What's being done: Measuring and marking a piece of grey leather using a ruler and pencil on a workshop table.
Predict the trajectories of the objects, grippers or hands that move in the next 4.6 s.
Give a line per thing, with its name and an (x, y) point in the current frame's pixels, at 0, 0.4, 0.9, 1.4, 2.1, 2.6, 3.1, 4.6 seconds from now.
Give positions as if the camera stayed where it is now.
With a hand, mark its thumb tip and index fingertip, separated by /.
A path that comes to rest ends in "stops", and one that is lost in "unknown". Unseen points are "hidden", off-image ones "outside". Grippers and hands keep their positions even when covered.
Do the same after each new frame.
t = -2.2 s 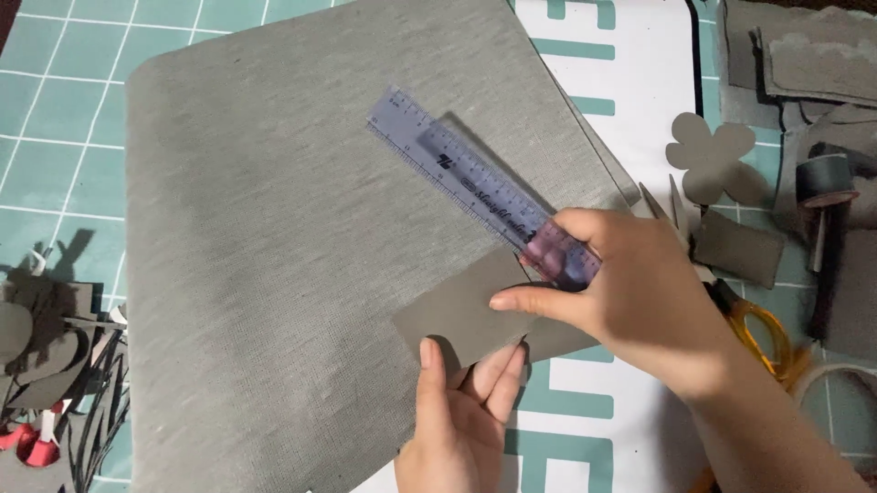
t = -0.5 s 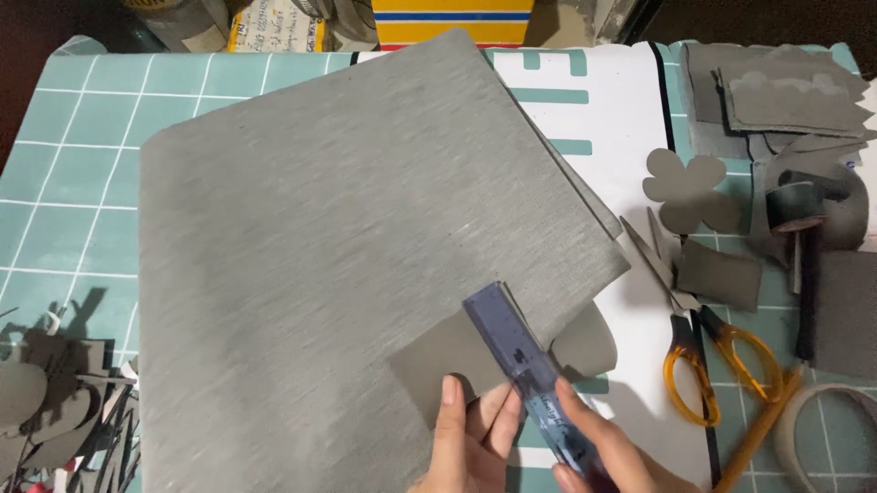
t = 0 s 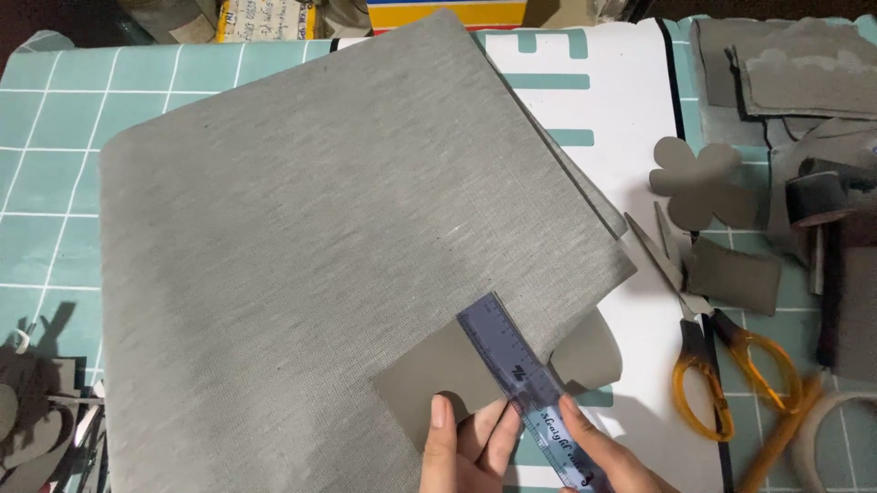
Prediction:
translucent blue plastic ruler: (537, 400) (531, 395) (529, 393) (522, 393) (522, 387) (537, 392) (533, 380) (535, 388)
left hand: (486, 382)/(441, 332) (492, 383)/(450, 336) (491, 375)/(451, 330) (500, 363)/(459, 318) (488, 364)/(451, 321) (491, 377)/(451, 324) (490, 405)/(452, 348) (468, 420)/(440, 370)
right hand: (587, 435)/(582, 369) (590, 434)/(585, 366) (554, 404)/(552, 333) (541, 401)/(540, 328) (542, 421)/(540, 337) (574, 468)/(569, 370) (568, 470)/(565, 379) (564, 487)/(553, 388)

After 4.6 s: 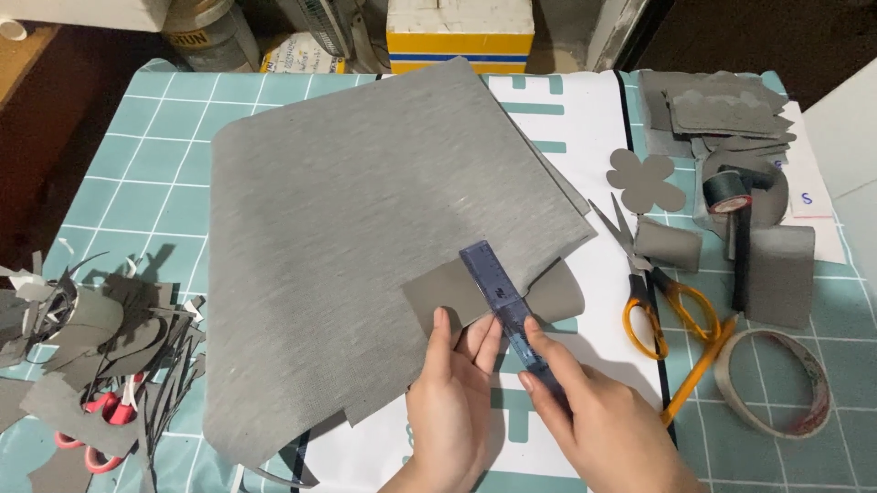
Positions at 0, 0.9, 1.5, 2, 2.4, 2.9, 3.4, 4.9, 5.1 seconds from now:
translucent blue plastic ruler: (518, 326) (511, 321) (507, 325) (505, 324) (501, 319) (495, 317) (497, 320) (495, 328) (494, 332)
small grey leather rectangle: (449, 294) (439, 283) (440, 298) (439, 295) (439, 292) (437, 293) (436, 297) stops
left hand: (465, 313)/(446, 291) (459, 283)/(446, 268) (459, 312)/(450, 299) (453, 283)/(447, 272) (448, 279)/(443, 269) (447, 283)/(443, 274) (445, 300)/(444, 292) (446, 292)/(451, 288) (449, 292)/(455, 290)
right hand: (539, 402)/(532, 327) (533, 389)/(525, 311) (526, 395)/(520, 321) (522, 396)/(517, 324) (513, 394)/(508, 322) (517, 386)/(510, 314) (516, 396)/(509, 323) (504, 415)/(497, 335) (507, 415)/(500, 337)

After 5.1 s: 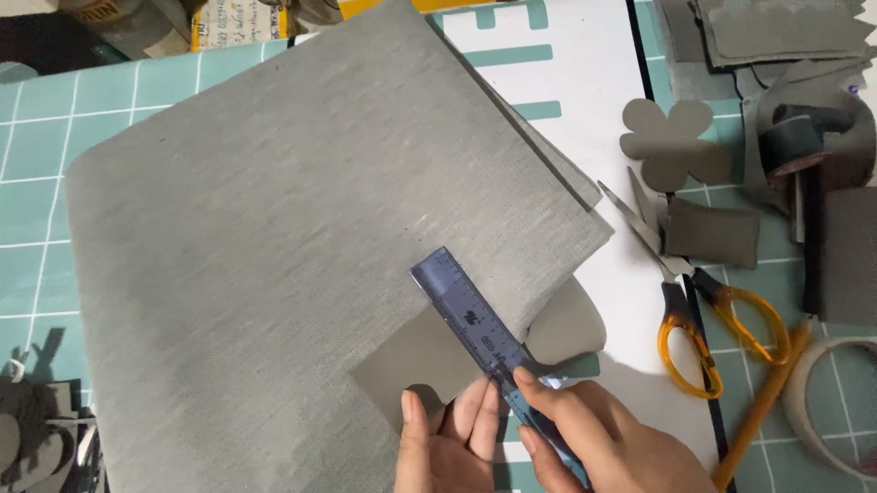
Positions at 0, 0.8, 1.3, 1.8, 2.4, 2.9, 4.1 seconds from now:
translucent blue plastic ruler: (504, 367) (504, 357) (502, 352) (502, 355) (501, 354) (497, 349) hidden
left hand: (440, 355)/(447, 342) (428, 349)/(440, 336) (422, 348)/(437, 336) stops
right hand: (532, 473)/(512, 373) (519, 463)/(495, 362) (530, 462)/(505, 364) stops

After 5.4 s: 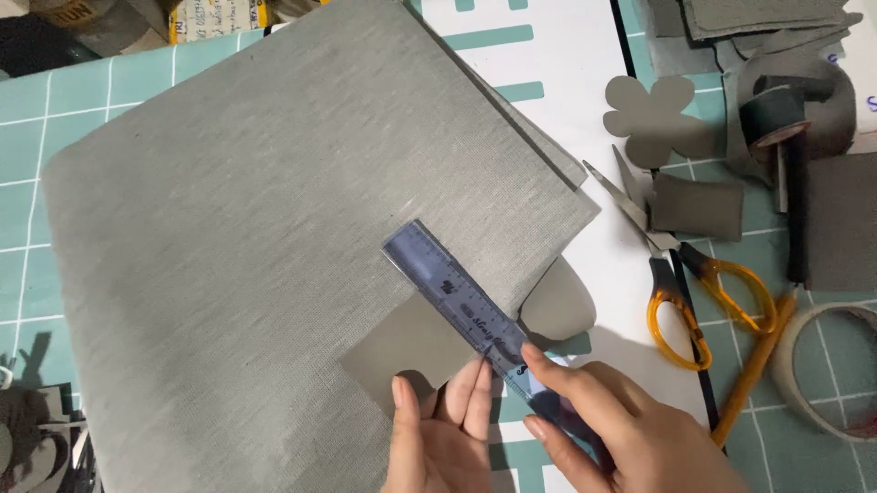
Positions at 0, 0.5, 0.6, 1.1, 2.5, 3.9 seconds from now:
translucent blue plastic ruler: (502, 348) (503, 346) (503, 346) (496, 343) (495, 330) (493, 341)
left hand: (404, 348)/(436, 327) (415, 372)/(444, 353) (418, 375)/(446, 358) (423, 370)/(453, 355) (409, 347)/(444, 328) (407, 377)/(439, 365)
right hand: (535, 426)/(538, 366) (527, 426)/(528, 369) (527, 428)/(528, 371) (528, 427)/(529, 373) (514, 408)/(511, 357) (516, 412)/(514, 354)

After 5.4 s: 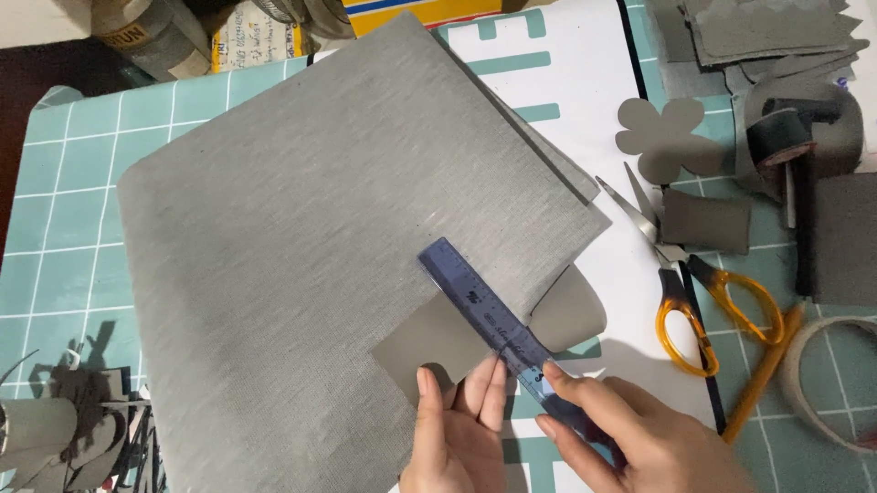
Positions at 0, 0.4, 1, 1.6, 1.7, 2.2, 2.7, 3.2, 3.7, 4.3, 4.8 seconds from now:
left hand: (427, 378)/(457, 372) (427, 376)/(455, 378) (428, 373)/(456, 369) (429, 369)/(454, 364) (428, 366)/(455, 361) (425, 370)/(450, 354) (429, 366)/(459, 364) (431, 371)/(460, 361) (429, 372)/(462, 367) (428, 374)/(462, 367) (429, 368)/(456, 357)

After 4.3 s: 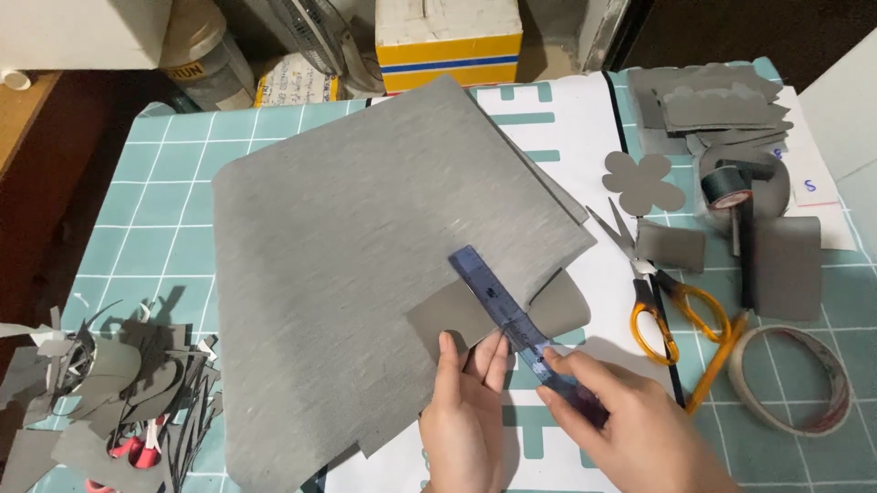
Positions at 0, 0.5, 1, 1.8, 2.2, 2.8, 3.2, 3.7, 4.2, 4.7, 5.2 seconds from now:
translucent blue plastic ruler: (528, 337) (527, 335) (529, 337) (533, 341) (569, 303) (563, 253) (564, 255) (558, 255) (557, 258) (555, 259) (518, 162)
small grey leather rectangle: (454, 316) (453, 317) (455, 318) (457, 321) (458, 298) (476, 321) (479, 324) (477, 336) (479, 340) (480, 338) (467, 318)
left hand: (444, 341)/(472, 340) (444, 338)/(467, 333) (444, 343)/(469, 335) (447, 346)/(469, 339) (441, 336)/(467, 333) (432, 323)/(458, 320) (425, 327)/(451, 324) (440, 341)/(465, 340) (442, 348)/(467, 348) stops
right hand: (547, 400)/(546, 364) (545, 394)/(543, 359) (547, 398)/(547, 364) (558, 401)/(554, 368) (634, 325)/(595, 267) (584, 277)/(560, 237) (581, 272)/(562, 235) (576, 259)/(570, 227) (572, 253)/(572, 226) (566, 245)/(572, 224) (552, 240)/(569, 220)

